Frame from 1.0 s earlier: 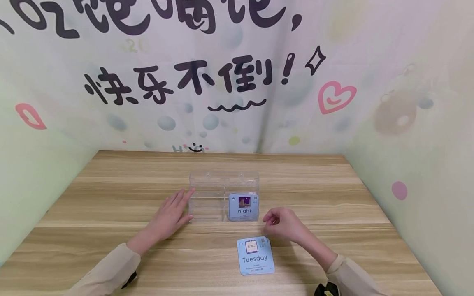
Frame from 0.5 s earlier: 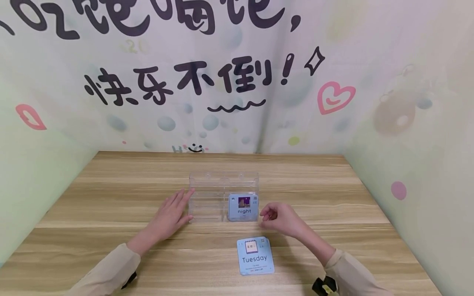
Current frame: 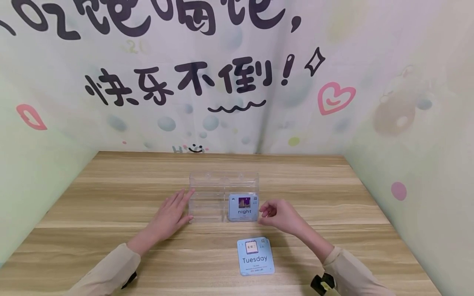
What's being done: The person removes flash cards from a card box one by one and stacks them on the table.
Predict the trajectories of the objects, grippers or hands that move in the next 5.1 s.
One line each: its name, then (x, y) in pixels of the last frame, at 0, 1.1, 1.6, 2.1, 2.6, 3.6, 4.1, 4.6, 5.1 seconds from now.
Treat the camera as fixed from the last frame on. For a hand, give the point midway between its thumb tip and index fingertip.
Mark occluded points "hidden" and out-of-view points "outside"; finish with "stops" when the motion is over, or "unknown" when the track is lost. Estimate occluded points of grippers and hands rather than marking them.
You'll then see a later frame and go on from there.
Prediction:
right hand: (259, 218) (257, 208) (258, 203) (257, 200) (254, 200) (252, 200) (253, 199) (256, 196) (258, 192)

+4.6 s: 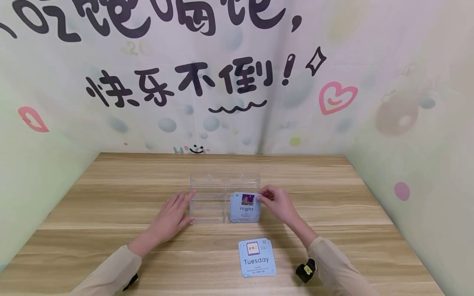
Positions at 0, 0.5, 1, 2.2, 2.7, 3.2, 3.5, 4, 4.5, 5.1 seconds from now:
light blue "night" flash card: (246, 206) (247, 203) (248, 202) (251, 205) (253, 212) (256, 218) (258, 220) (260, 228) (259, 237) (259, 246)
right hand: (257, 197) (259, 193) (260, 191) (263, 195) (265, 201) (267, 206) (268, 209) (270, 216) (268, 223) (267, 229)

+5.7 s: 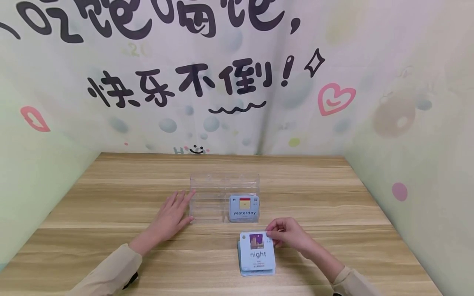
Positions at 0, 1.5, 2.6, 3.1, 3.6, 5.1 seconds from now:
right hand: (265, 233) (263, 239) (265, 243) (265, 242) (266, 241) (269, 231)

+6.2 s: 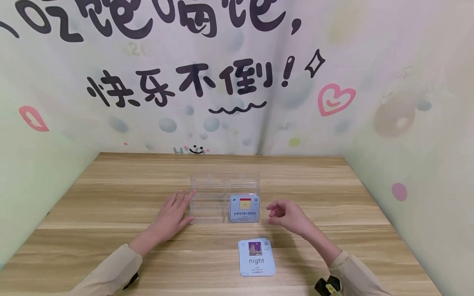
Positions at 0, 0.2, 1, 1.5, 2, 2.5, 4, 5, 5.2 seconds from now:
right hand: (267, 216) (265, 214) (259, 204) (257, 202) (256, 202) (255, 201) (254, 198) (256, 195) (256, 195)

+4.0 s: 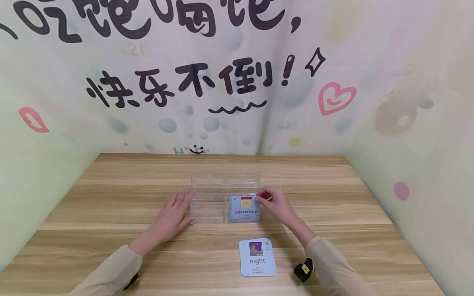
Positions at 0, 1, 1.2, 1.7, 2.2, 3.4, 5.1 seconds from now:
light blue "yesterday" flash card: (245, 208) (246, 205) (246, 204) (246, 203) (249, 204) (255, 223) (259, 250)
right hand: (255, 198) (256, 195) (257, 195) (258, 193) (261, 194) (267, 209) (268, 235)

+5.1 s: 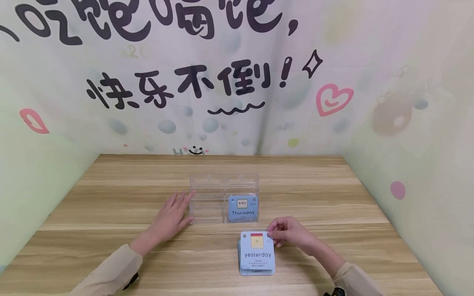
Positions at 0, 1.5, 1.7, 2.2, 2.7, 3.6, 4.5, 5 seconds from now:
right hand: (267, 235) (264, 240) (264, 241) (264, 241) (266, 242) (275, 230) (271, 220) (269, 217)

